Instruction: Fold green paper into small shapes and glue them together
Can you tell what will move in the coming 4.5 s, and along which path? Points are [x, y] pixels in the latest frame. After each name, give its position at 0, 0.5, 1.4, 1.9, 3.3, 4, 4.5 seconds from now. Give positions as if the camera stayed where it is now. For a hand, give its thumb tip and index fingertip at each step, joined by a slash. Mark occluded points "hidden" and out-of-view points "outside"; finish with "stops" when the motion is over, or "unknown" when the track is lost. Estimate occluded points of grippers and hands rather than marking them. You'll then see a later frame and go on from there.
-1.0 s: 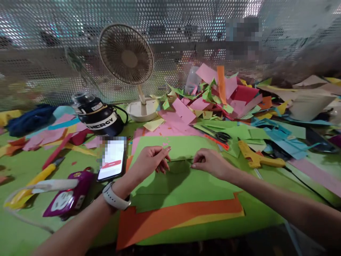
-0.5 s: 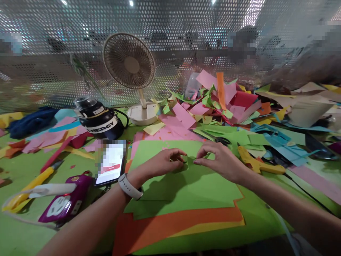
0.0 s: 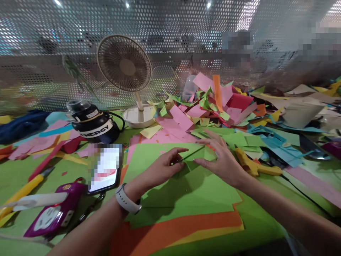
folded green paper butterfly: [188, 159] [192, 152] [190, 170] [187, 174] [199, 174] [201, 174] [200, 178]
left hand: [187, 164]/[190, 152] [187, 159]/[190, 149] [195, 165]/[186, 170] [193, 166]/[186, 171] [197, 172]/[197, 181] [200, 173]/[195, 182] [202, 171]/[193, 182]
right hand: [196, 158]/[197, 145] [193, 157]/[206, 133] [195, 157]/[198, 140] [199, 169]/[193, 171] [198, 163]/[197, 164] [198, 163]/[195, 151] [202, 157]/[199, 158]

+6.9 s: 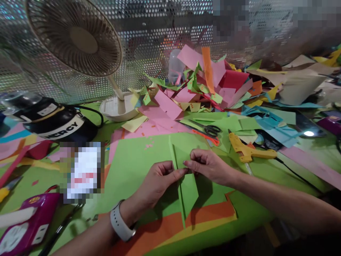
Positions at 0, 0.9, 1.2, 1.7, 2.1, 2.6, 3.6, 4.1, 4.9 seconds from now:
folded green paper butterfly: [184, 181] [185, 175] [182, 169] [181, 165] [180, 165] [180, 166] [180, 164] [179, 166] [180, 168]
left hand: [189, 171]/[187, 173] [186, 170]/[176, 179] [182, 164]/[175, 175] [180, 163]/[178, 170] [179, 162]/[177, 170] [178, 163]/[175, 171] stops
right hand: [184, 163]/[194, 169] [186, 156]/[194, 165] [188, 156]/[192, 163] [185, 163]/[186, 156] [185, 164]/[185, 160] [188, 169]/[180, 167] [186, 164]/[184, 159] [189, 168]/[181, 166] [190, 172]/[183, 169]

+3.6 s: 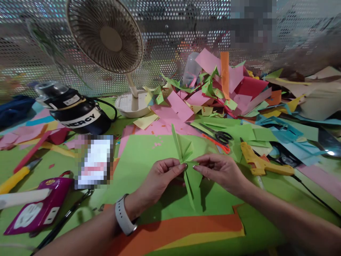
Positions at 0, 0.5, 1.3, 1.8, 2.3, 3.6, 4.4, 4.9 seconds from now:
folded green paper butterfly: [189, 168] [188, 170] [189, 172] [188, 172] [188, 175] [188, 176] [191, 179] [188, 173]
left hand: [188, 166]/[184, 172] [187, 166]/[184, 174] [186, 167]/[182, 174] [191, 168]/[179, 179] [193, 168]/[177, 179] [192, 172]/[182, 184] [197, 182]/[189, 189] [192, 175]/[188, 180]
right hand: [195, 169]/[193, 163] [198, 174]/[191, 170] [199, 177]/[192, 174] [197, 167]/[199, 173] [193, 172]/[199, 180] [194, 177]/[198, 182] [197, 177]/[199, 181] [197, 168]/[201, 177]

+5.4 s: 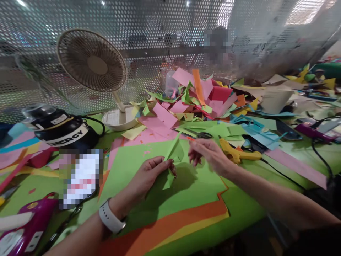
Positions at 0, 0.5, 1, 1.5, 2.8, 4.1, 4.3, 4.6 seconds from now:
folded green paper butterfly: [173, 161] [169, 165] [166, 172] [170, 175] [164, 152] [160, 152] stops
left hand: [176, 162]/[174, 171] [172, 168]/[171, 178] [170, 171]/[168, 181] [171, 179]/[170, 191] [163, 149]/[162, 153] [167, 157]/[167, 156] [167, 157]/[167, 156] [169, 159]/[168, 158]
right hand: [189, 144]/[191, 156] [195, 149]/[196, 153] [221, 114]/[222, 121] [185, 149]/[184, 149] [172, 158]/[173, 155] [174, 163]/[175, 167] [173, 157]/[175, 164] [174, 157]/[178, 165]

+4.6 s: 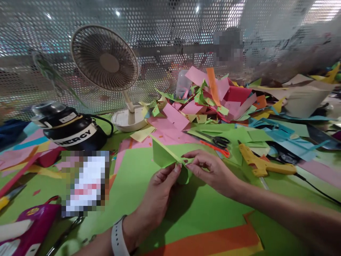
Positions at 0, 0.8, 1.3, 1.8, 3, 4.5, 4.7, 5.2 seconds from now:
folded green paper butterfly: [174, 159] [175, 162] [174, 163] [173, 163] [164, 160] [172, 162] [173, 162] [176, 152]
left hand: [184, 168]/[182, 165] [188, 171]/[188, 170] [187, 172]/[187, 171] [186, 171]/[186, 173] [180, 165]/[181, 165] [183, 165]/[184, 165] [183, 165]/[185, 165] [194, 174]/[189, 181]
right hand: [189, 166]/[195, 175] [187, 166]/[193, 175] [186, 165]/[192, 174] [187, 166]/[193, 175] [191, 163]/[190, 163] [186, 176]/[194, 184] [187, 172]/[193, 181] [190, 164]/[191, 171]

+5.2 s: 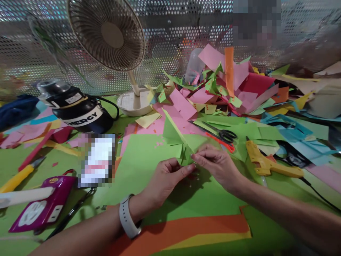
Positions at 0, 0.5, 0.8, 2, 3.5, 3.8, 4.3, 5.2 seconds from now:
folded green paper butterfly: [180, 144] [185, 147] [195, 147] [185, 150] stops
left hand: [196, 167]/[190, 172] [197, 173]/[198, 177] [193, 171]/[192, 175] [181, 148]/[178, 154] [185, 159]/[186, 160] [190, 161]/[187, 165] [186, 159]/[183, 162] [186, 158]/[182, 162]
right hand: [193, 157]/[193, 163] [193, 161]/[196, 163] [196, 158]/[199, 159] [189, 166]/[192, 174] [191, 164]/[196, 168] [191, 167]/[196, 170] [189, 166]/[192, 168] [188, 167]/[193, 175]

